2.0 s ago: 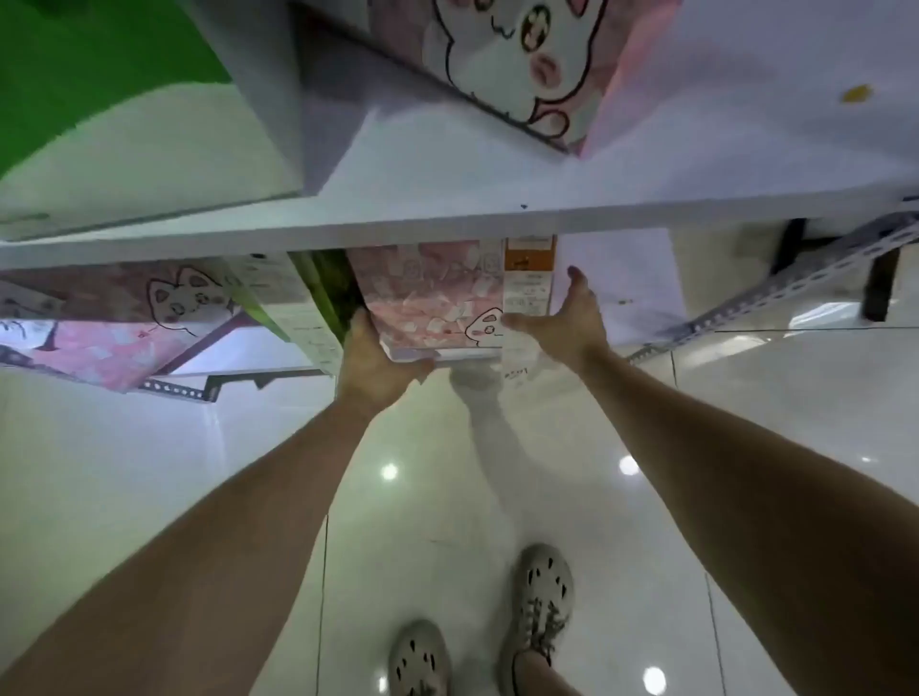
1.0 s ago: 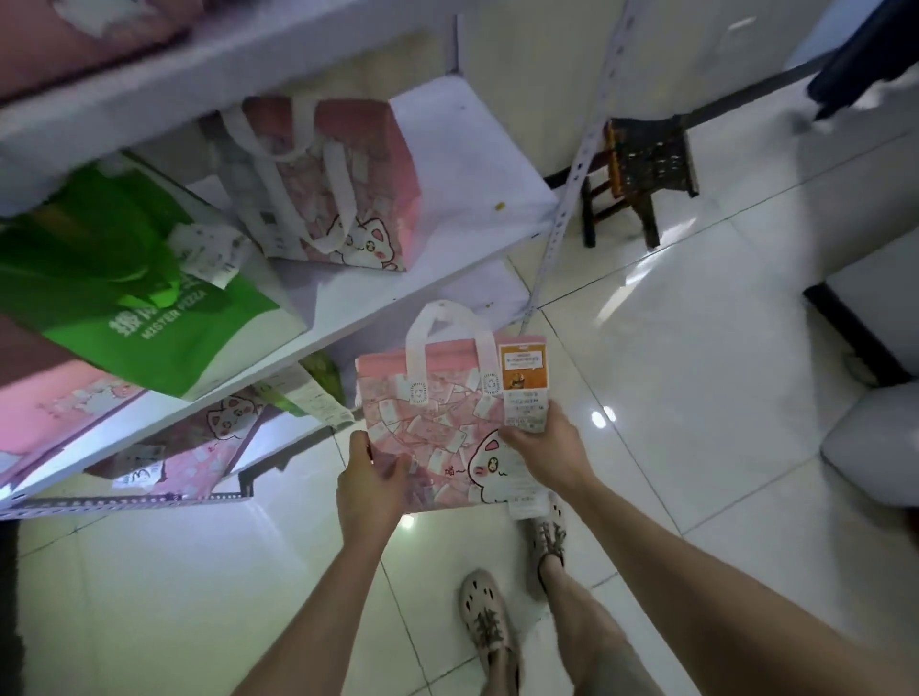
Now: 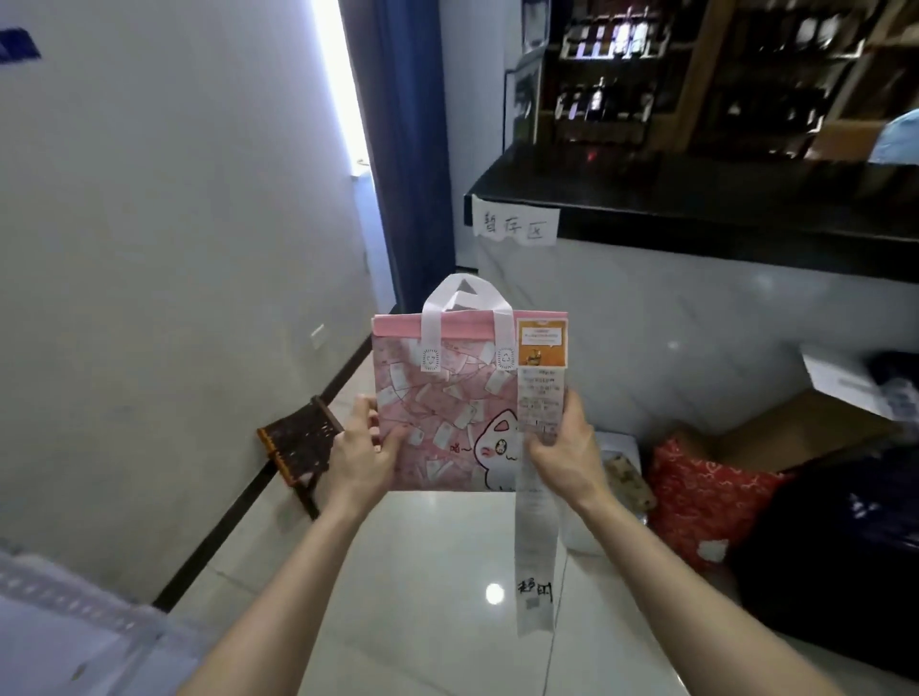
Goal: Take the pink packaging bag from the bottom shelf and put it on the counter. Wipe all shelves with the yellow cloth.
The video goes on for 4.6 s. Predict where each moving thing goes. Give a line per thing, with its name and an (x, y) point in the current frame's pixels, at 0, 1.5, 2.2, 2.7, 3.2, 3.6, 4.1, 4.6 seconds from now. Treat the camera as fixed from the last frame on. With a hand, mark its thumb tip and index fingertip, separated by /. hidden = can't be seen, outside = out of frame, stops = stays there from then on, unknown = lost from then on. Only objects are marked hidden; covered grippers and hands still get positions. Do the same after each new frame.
pink cat-print bag with long receipt: (468, 402) (535, 108) (525, 107) (525, 107) hidden hidden hidden hidden
left hand: (408, 422)/(388, 412) (491, 175)/(497, 135) (477, 179)/(479, 141) (393, 260)/(396, 251) (254, 343)/(235, 340) (131, 449)/(96, 459) outside outside
right hand: (527, 437)/(542, 390) (568, 172)/(573, 130) (561, 210)/(578, 175) (455, 273)/(462, 263) (317, 301)/(303, 297) (175, 372)/(144, 373) outside outside

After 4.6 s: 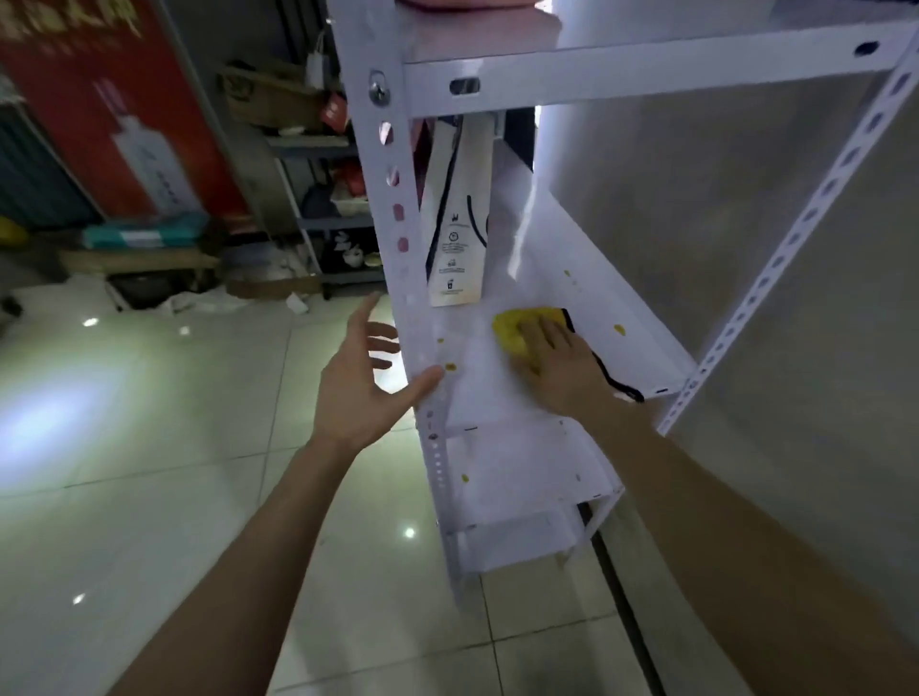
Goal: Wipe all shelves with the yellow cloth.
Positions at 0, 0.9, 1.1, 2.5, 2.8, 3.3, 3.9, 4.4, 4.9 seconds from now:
yellow cloth with black trim: (534, 336) (455, 361) (492, 375) (597, 292) (543, 255) (577, 337) (546, 261) (560, 287) (547, 274)
left hand: (440, 367)/(376, 294) (422, 303)/(356, 262) (423, 302)/(361, 255) (521, 350)/(504, 348) (514, 351)/(503, 342) (513, 356)/(499, 350) (511, 353)/(500, 343) stops
right hand: (518, 352)/(530, 320) (465, 379)/(445, 358) (507, 393)/(489, 369) (598, 301)/(594, 281) (547, 266)/(539, 251) (596, 357)/(581, 329) (553, 276)/(545, 259) (567, 299)/(558, 274) (553, 287)/(549, 265)

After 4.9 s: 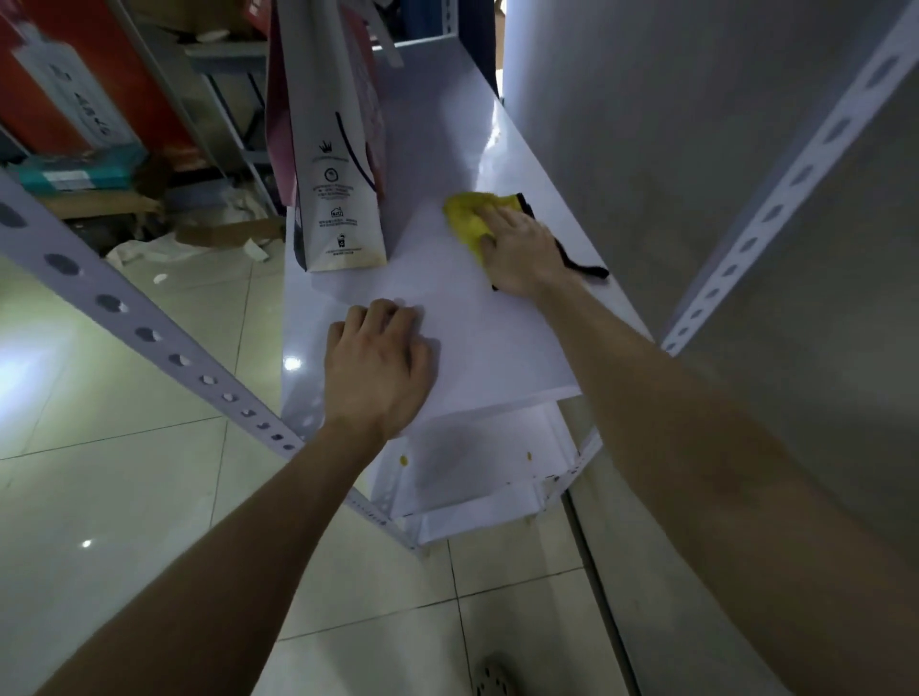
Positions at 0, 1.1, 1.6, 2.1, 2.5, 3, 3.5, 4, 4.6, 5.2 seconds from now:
yellow cloth with black trim: (484, 222) (443, 340) (406, 299) (341, 374) (564, 299) (474, 230) (355, 386) (399, 408) outside outside
left hand: (414, 338)/(408, 318) (208, 323)/(48, 256) (197, 297)/(74, 237) (188, 300)/(67, 238) (191, 291)/(69, 238) (187, 300)/(70, 257) (194, 306)/(91, 232) (89, 315)/(31, 208) unknown
right hand: (491, 239)/(489, 209) (468, 361)/(444, 322) (404, 325)/(399, 281) (357, 407)/(330, 369) (574, 313)/(575, 282) (481, 239)/(472, 209) (379, 409)/(355, 377) (433, 417)/(396, 365) outside outside

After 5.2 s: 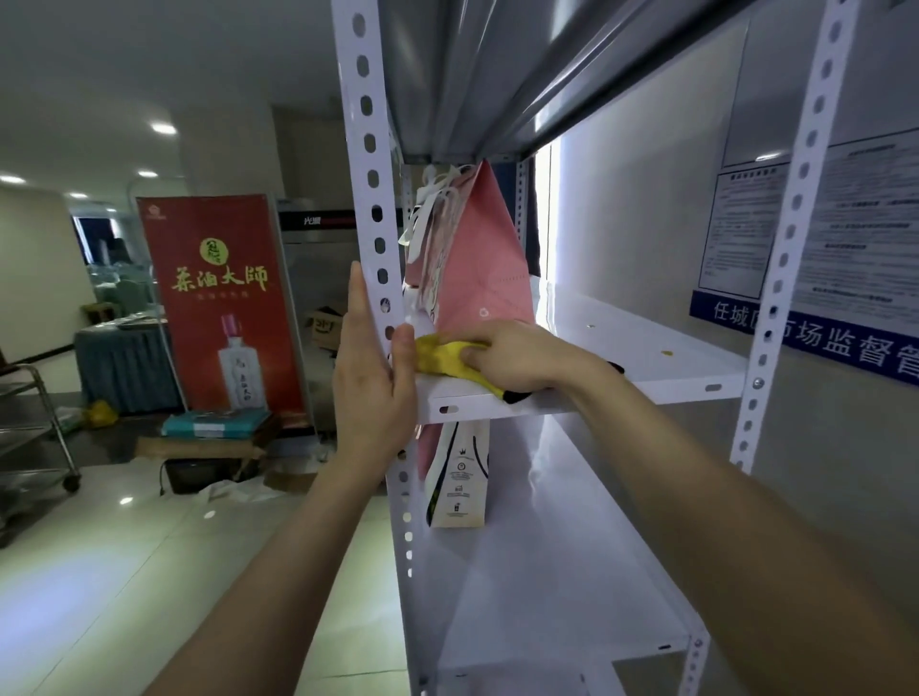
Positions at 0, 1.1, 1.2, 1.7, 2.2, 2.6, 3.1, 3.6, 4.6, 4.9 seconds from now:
yellow cloth with black trim: (459, 362) (603, 353) (613, 348) (593, 319) (591, 327) (618, 350) (561, 310) (619, 350) (592, 310) (606, 325)
left hand: (399, 321)/(349, 267) (411, 327)/(380, 270) (483, 337)/(486, 288) (524, 339)/(504, 334) (518, 339)/(498, 336) (521, 339)/(499, 332) (516, 336)/(492, 327) (515, 342)/(492, 333) (515, 340)/(492, 323) (510, 340)/(485, 324)
right hand: (454, 346)/(438, 336) (617, 347)/(584, 330) (624, 340)/(599, 325) (595, 317)/(595, 308) (577, 319)/(580, 323) (620, 339)/(604, 327) (536, 308)/(560, 326) (628, 341)/(604, 326) (599, 310)/(590, 306) (616, 319)/(603, 313)

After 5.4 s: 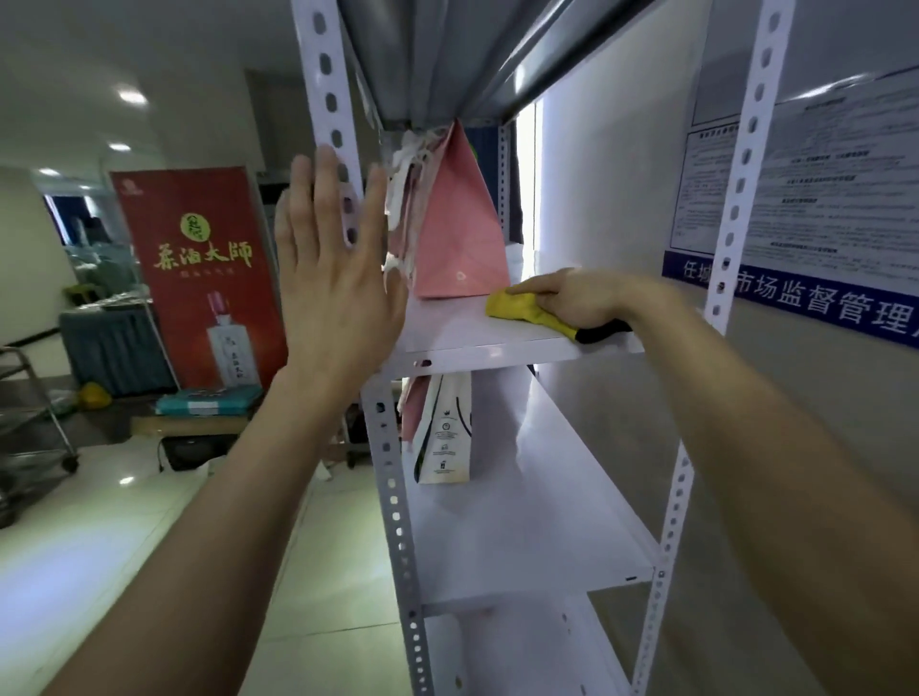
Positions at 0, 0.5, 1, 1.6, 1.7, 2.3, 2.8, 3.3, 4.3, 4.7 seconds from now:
yellow cloth with black trim: (531, 311) (458, 336) (425, 327) (542, 374) (564, 469) outside outside outside (492, 674) (490, 671)
left hand: (385, 261)/(369, 169) (384, 280)/(337, 174) (384, 280)/(329, 180) (367, 462)/(314, 412) (376, 508)/(330, 460) outside/(400, 681) (433, 692)/(417, 679) outside/(416, 684) outside outside
right hand: (539, 294)/(510, 288) (469, 318)/(431, 306) (418, 306)/(392, 294) (560, 405)/(549, 358) (581, 493)/(577, 448) outside outside outside/(503, 679) (491, 683)/(485, 648) (494, 676)/(482, 644)

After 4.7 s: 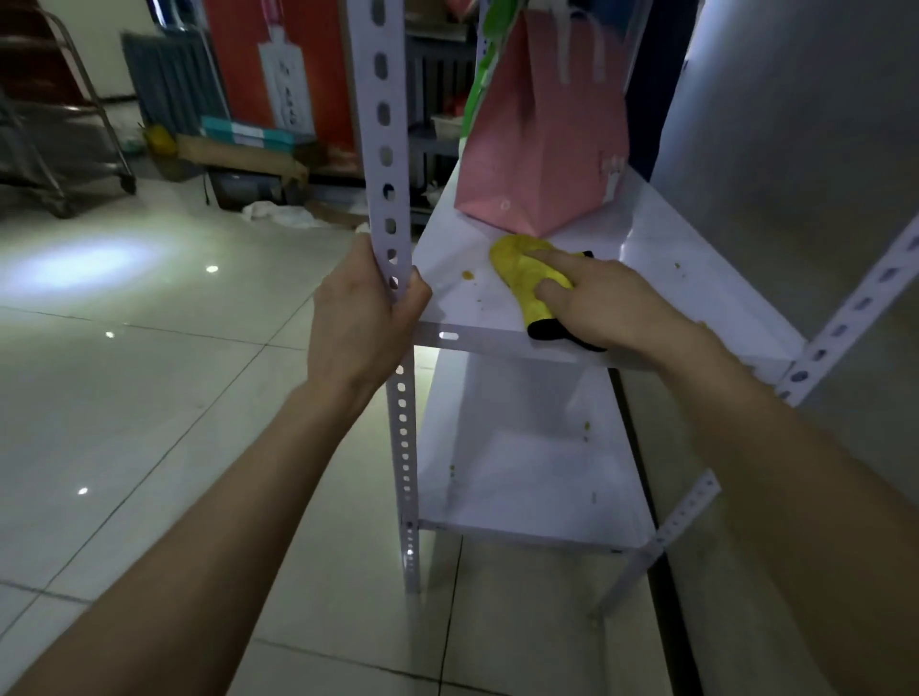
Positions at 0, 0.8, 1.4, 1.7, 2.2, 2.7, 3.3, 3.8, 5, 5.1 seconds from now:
yellow cloth with black trim: (536, 280) (460, 250) (542, 279) (436, 264) (677, 307) (645, 229) (656, 303) (653, 222) (441, 285) (460, 304)
left hand: (415, 272)/(395, 269) (416, 98)/(359, 73) (406, 96)/(358, 79) (407, 104)/(353, 84) (554, 261)/(527, 233) (560, 279)/(531, 250) (561, 279)/(532, 257) (560, 277)/(529, 253) (416, 143)/(390, 160) (413, 144)/(385, 158)
right hand: (541, 278)/(530, 243) (459, 241)/(447, 217) (554, 268)/(537, 241) (431, 262)/(421, 252) (696, 310)/(677, 272) (648, 223)/(655, 219) (674, 307)/(662, 275) (640, 245)/(654, 231) (458, 292)/(427, 260) (484, 309)/(447, 282)

